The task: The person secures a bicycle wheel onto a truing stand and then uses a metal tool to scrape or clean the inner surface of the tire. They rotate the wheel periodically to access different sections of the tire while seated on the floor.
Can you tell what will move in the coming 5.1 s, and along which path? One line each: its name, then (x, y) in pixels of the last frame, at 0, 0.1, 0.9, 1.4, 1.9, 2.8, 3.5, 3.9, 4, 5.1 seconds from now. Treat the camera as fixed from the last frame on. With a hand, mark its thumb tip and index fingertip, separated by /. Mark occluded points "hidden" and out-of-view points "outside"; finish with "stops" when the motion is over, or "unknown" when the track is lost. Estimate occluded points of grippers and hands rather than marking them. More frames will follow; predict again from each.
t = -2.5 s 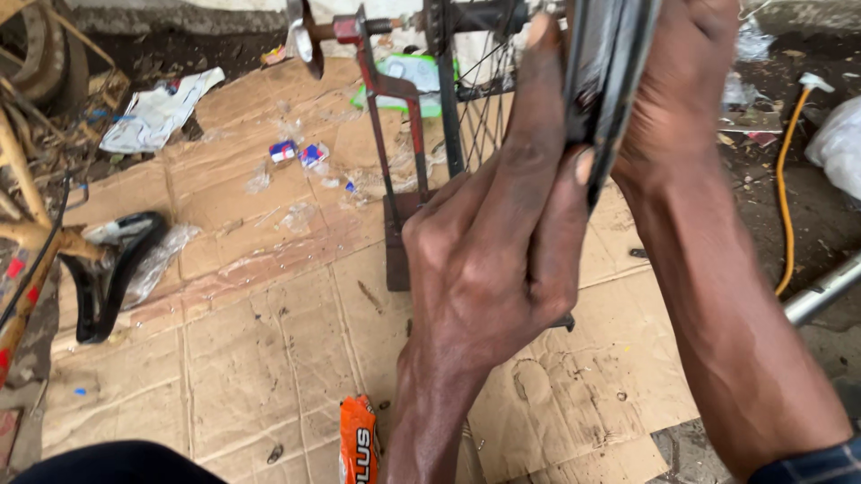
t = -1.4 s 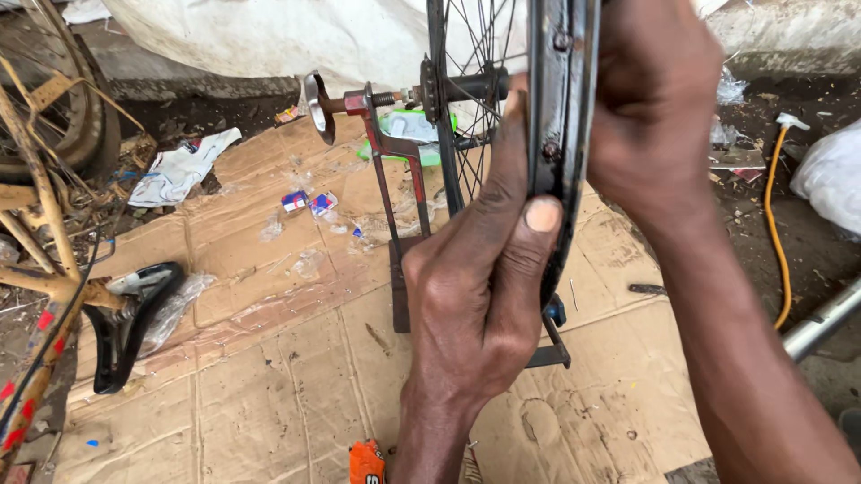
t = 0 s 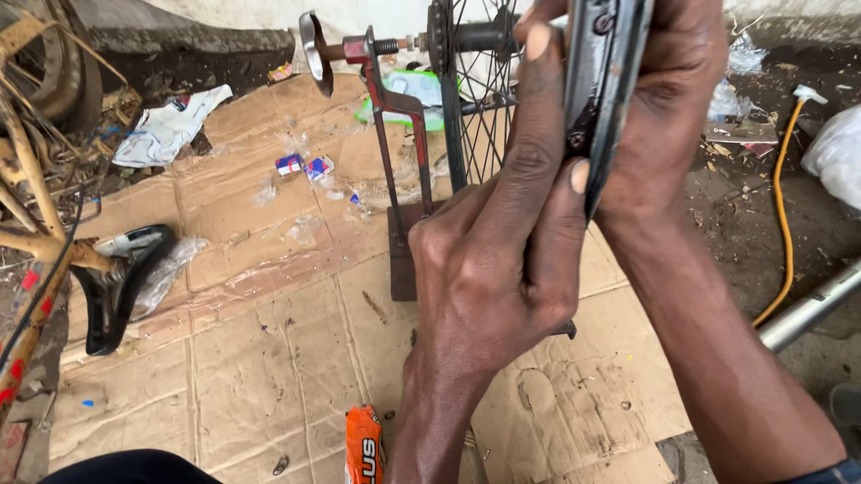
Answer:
black spoked bicycle wheel: (538, 94) (538, 92) (537, 79) (537, 102) (542, 98) (535, 79) (561, 106) (549, 149) (549, 149) (565, 153)
round silver spoke wrench: hidden hidden outside hidden hidden hidden (658, 113) (615, 297) (610, 305) (588, 331)
left hand: (559, 168)/(552, 112) (551, 178)/(535, 103) (557, 178)/(534, 85) (552, 184)/(530, 102) (552, 183)/(536, 112) (558, 149)/(541, 70) (541, 217)/(537, 157) (409, 198)/(442, 213) (409, 197)/(439, 208) (587, 194)/(520, 240)
right hand: (549, 31)/(577, 15) (534, 28)/(559, 19) (572, 17)/outside (582, 5)/(579, 40) (559, 13)/(559, 19) outside (655, 141)/(648, 133) (615, 303)/(616, 302) (612, 312)/(614, 312) (585, 334)/(581, 337)

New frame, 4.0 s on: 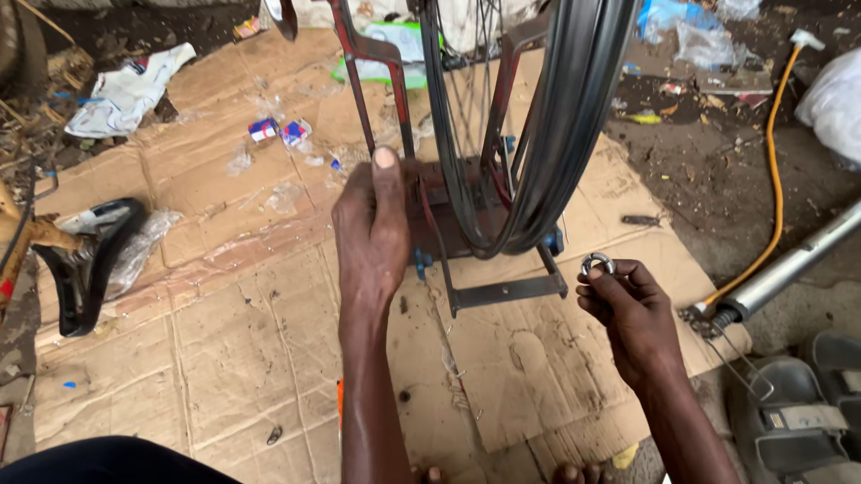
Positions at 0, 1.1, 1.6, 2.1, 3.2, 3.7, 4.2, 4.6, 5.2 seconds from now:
black spoked bicycle wheel: (531, 101) (548, 98) (543, 93) (530, 115) (538, 94) (518, 54) (498, 49) (516, 40) (524, 29)
round silver spoke wrench: (597, 266) (575, 293) (570, 300) (568, 303) (565, 304) (598, 196) (553, 185) hidden hidden
left hand: (381, 159)/(415, 171) (574, 136)/(500, 196) (571, 138)/(494, 192) (524, 227)/(501, 232) (551, 104)/(522, 149) (556, 94)/(501, 154) (511, 80)/(478, 144) (539, 150)/(520, 107) (538, 105)/(525, 56)
right hand: (598, 273)/(601, 273) (572, 296)/(568, 300) (567, 304)/(562, 306) (565, 306)/(562, 310) (561, 306)/(558, 310) (583, 224)/(615, 190) (537, 219)/(582, 161) (562, 73)/(569, 14) outside

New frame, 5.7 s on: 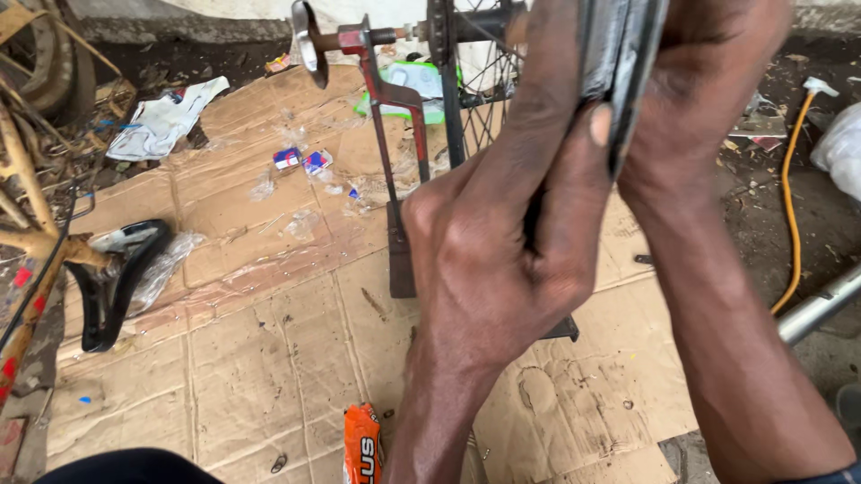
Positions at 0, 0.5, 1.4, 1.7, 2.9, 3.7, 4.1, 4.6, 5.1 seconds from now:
black spoked bicycle wheel: (552, 74) (536, 77) (542, 69) (541, 70) (531, 70) (535, 71) (549, 70) (540, 72) (555, 88)
left hand: (570, 135)/(544, 52) (558, 145)/(561, 88) (576, 131)/(579, 80) (567, 139)/(549, 51) (551, 166)/(530, 81) (552, 190)/(539, 108) (566, 231)/(556, 153) (407, 52)/(421, 29) (395, 75)/(420, 47)
right hand: outside/(648, 57) outside/(613, 8) (565, 14)/outside (589, 11)/outside (553, 6)/(550, 1) (543, 59)/(595, 52) (602, 35)/outside outside/(566, 10) (562, 29)/(584, 30)

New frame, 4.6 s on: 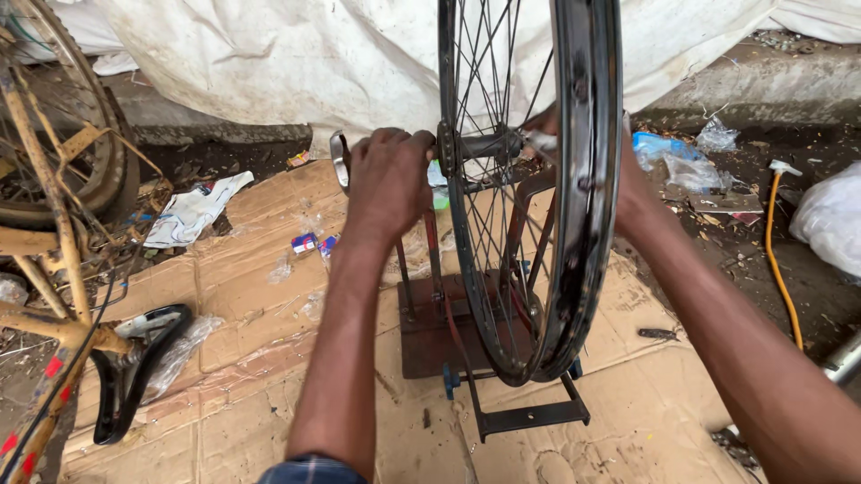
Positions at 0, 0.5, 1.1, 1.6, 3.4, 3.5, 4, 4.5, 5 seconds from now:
black spoked bicycle wheel: (531, 168) (545, 180) (551, 178) (547, 176) (487, 228) (487, 228) (487, 228) (487, 228) (431, 192)
round silver spoke wrench: (541, 140) (548, 135) (554, 137) (553, 132) hidden hidden hidden hidden (601, 325)
left hand: (418, 160)/(430, 141) (406, 174)/(428, 152) (438, 150)/(437, 155) (451, 122)/(437, 87) (339, 88)/(339, 101) (337, 90)/(340, 103) (348, 86)/(353, 98) (462, 196)/(450, 217) (582, 262)/(549, 284)
right hand: (556, 109)/(549, 126) (547, 138)/(566, 141) (537, 146)/(557, 142) (543, 139)/(562, 136) outside outside outside (707, 139)/(673, 156) (581, 337)/(603, 343)

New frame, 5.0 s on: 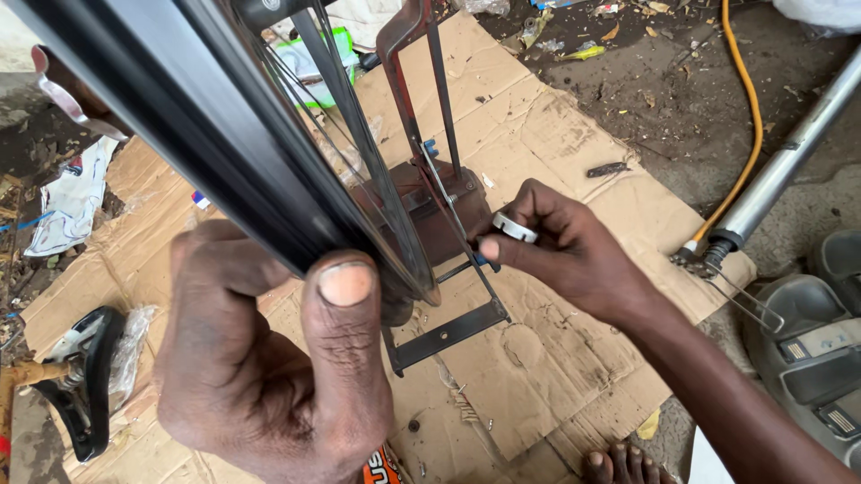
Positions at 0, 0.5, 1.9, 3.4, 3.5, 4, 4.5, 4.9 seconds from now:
black spoked bicycle wheel: (262, 134) (257, 139) (266, 146) (265, 135) (262, 132) (247, 129) (328, 120) (358, 112)
round silver spoke wrench: (514, 227) (543, 218) (547, 235) (545, 216) (540, 208) (493, 207) (480, 215) hidden
left hand: (340, 251)/(330, 283) (375, 256)/(345, 297) (389, 258)/(358, 284) (386, 283)/(358, 292) (393, 299)/(373, 282) (400, 330)/(392, 297) (402, 332)/(385, 319) (294, 267)/(249, 251)
right hand: (496, 249)/(521, 246) (520, 238)/(552, 233) (523, 250)/(551, 247) (535, 225)/(536, 227) (536, 215)/(530, 219) (487, 245)/(500, 212) (477, 247)/(485, 180) (345, 192)/(324, 129)

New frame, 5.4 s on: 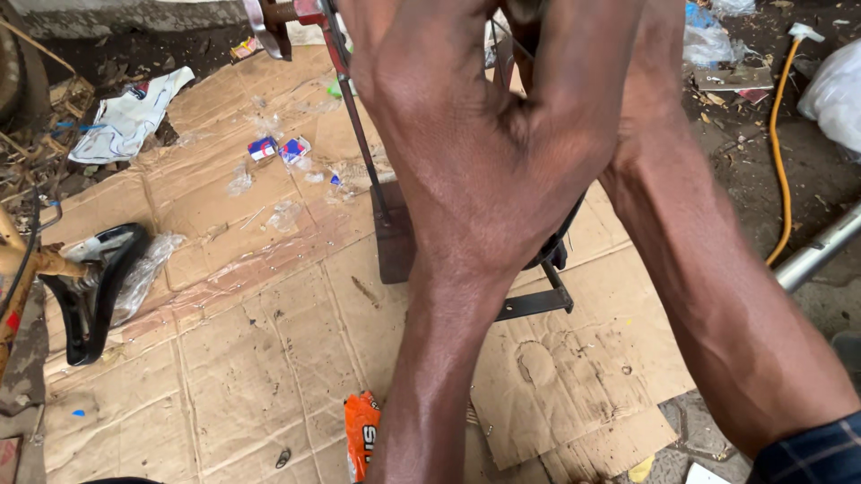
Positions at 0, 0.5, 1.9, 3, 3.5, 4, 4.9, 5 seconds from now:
black spoked bicycle wheel: (525, 81) (567, 109) (535, 48) (562, 57) (561, 111) (566, 83) (535, 19) (535, 20)
left hand: (549, 2)/(544, 10) outside/(542, 35) (567, 214)/(540, 160) (610, 66)/outside outside/(542, 18) outside (577, 151)/(517, 41) (580, 163)/(500, 53)
right hand: (543, 41)/(550, 33) (573, 40)/(592, 23) outside outside outside/(585, 6) outside (533, 56)/(543, 3) (522, 60)/(523, 19)

